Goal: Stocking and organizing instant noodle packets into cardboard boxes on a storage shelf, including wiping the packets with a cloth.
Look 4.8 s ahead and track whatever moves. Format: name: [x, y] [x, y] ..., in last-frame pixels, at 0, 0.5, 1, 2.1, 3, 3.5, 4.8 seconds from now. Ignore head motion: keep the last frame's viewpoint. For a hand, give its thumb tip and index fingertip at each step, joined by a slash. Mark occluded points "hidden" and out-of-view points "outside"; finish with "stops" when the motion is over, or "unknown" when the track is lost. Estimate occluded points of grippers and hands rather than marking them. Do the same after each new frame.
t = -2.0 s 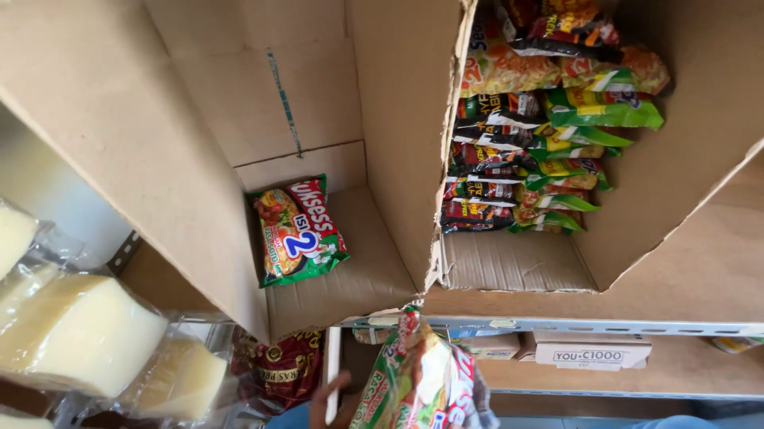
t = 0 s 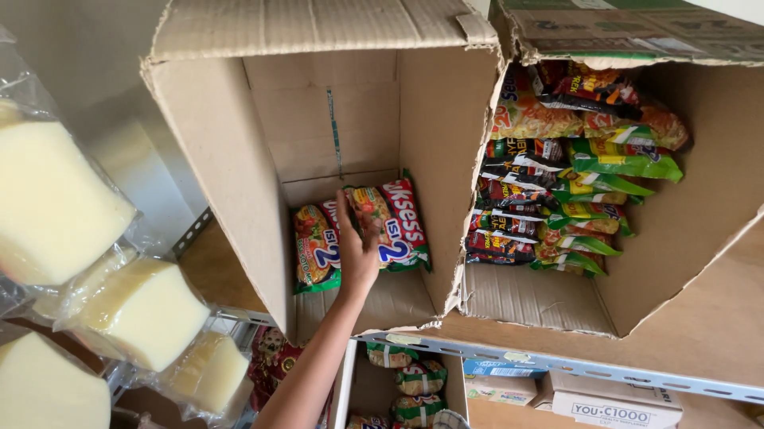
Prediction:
checkered cloth: hidden hidden [454, 394] [360, 291] outside outside outside
left hand: [376, 220]/[347, 193] [407, 273]/[379, 212] [363, 293]/[345, 226] [329, 292]/[341, 245] [425, 418]/[428, 400] [420, 426]/[414, 418] outside

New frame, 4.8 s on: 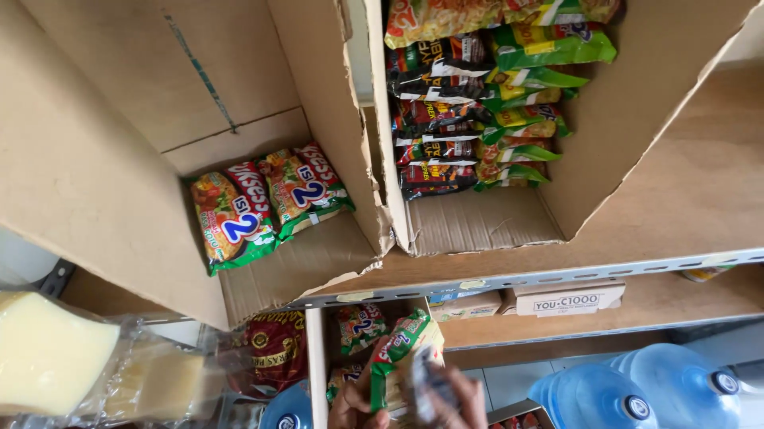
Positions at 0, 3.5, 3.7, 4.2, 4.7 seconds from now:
checkered cloth: [427, 384] [428, 382] [441, 383] [453, 376] [469, 379]
green Sukses noodle packet: [400, 357] [364, 353] [383, 358] [375, 380] [382, 382]
right hand: [418, 399]/[415, 388] [408, 383]/[421, 338] [422, 378]/[428, 340] [435, 394]/[431, 356] [456, 382]/[449, 356]

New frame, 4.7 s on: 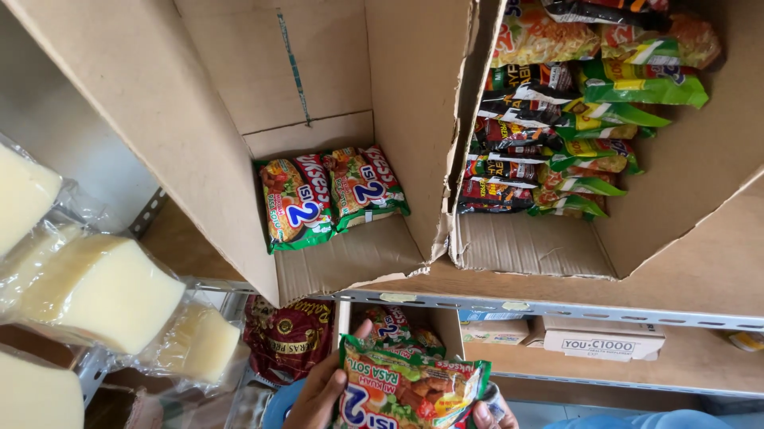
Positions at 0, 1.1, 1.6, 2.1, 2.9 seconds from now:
checkered cloth: [489, 405] hidden hidden [425, 397] [384, 422]
green Sukses noodle packet: [408, 389] [425, 380] [422, 374] [432, 376] [412, 374]
left hand: [341, 369]/[363, 331] [369, 380]/[388, 342] [367, 383]/[387, 344] [370, 392]/[400, 346] [340, 390]/[369, 344]

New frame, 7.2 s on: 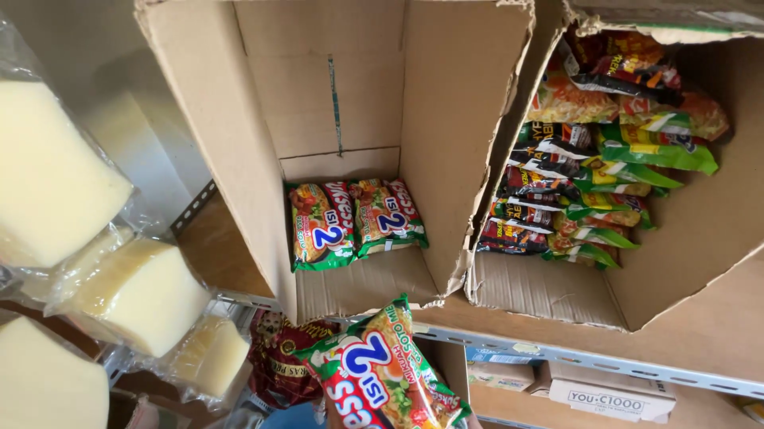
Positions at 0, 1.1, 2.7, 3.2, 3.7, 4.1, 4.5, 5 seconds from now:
checkered cloth: hidden [485, 409] [461, 417] outside outside outside [432, 421] [413, 403]
green Sukses noodle packet: hidden [398, 413] [384, 415] [394, 407] [405, 423] outside outside hidden

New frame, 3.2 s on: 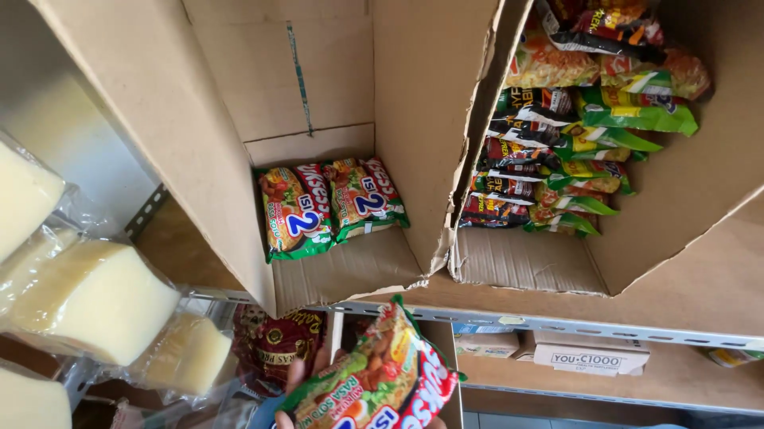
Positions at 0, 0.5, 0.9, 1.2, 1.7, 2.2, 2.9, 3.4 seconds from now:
checkered cloth: [442, 395] [441, 414] [427, 402] [414, 389] [394, 379] [373, 399] [389, 399] [410, 406]
green Sukses noodle packet: [376, 381] [385, 403] [372, 413] [363, 411] hidden hidden [357, 377] [366, 386]
left hand: [261, 402]/[282, 347] [381, 398]/[382, 339] [369, 415]/[355, 419] [340, 394]/[371, 369] unknown

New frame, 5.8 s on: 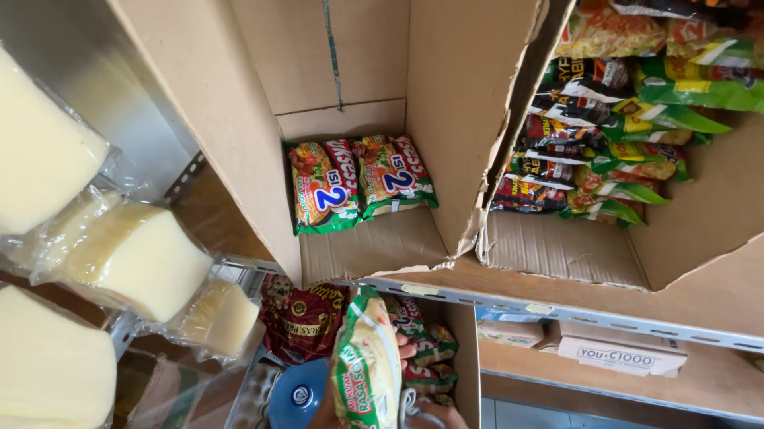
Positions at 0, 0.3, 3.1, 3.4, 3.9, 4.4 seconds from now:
checkered cloth: [415, 411] [432, 393] [490, 407] outside outside [459, 417]
green Sukses noodle packet: [368, 361] [402, 359] [311, 159] stops
green Sukses noodle packet: hidden hidden [431, 376] [431, 376] [438, 379] [449, 372]
left hand: [352, 366]/[395, 360] [388, 365]/[386, 333] [379, 209]/[386, 194] [419, 385]/[423, 377] [421, 372]/[415, 384] [429, 389]/[433, 392]
right hand: [457, 402]/[445, 384] [416, 414]/[420, 390] outside/[497, 416] [512, 424]/[511, 409] outside/[526, 411] [498, 401]/[488, 381]

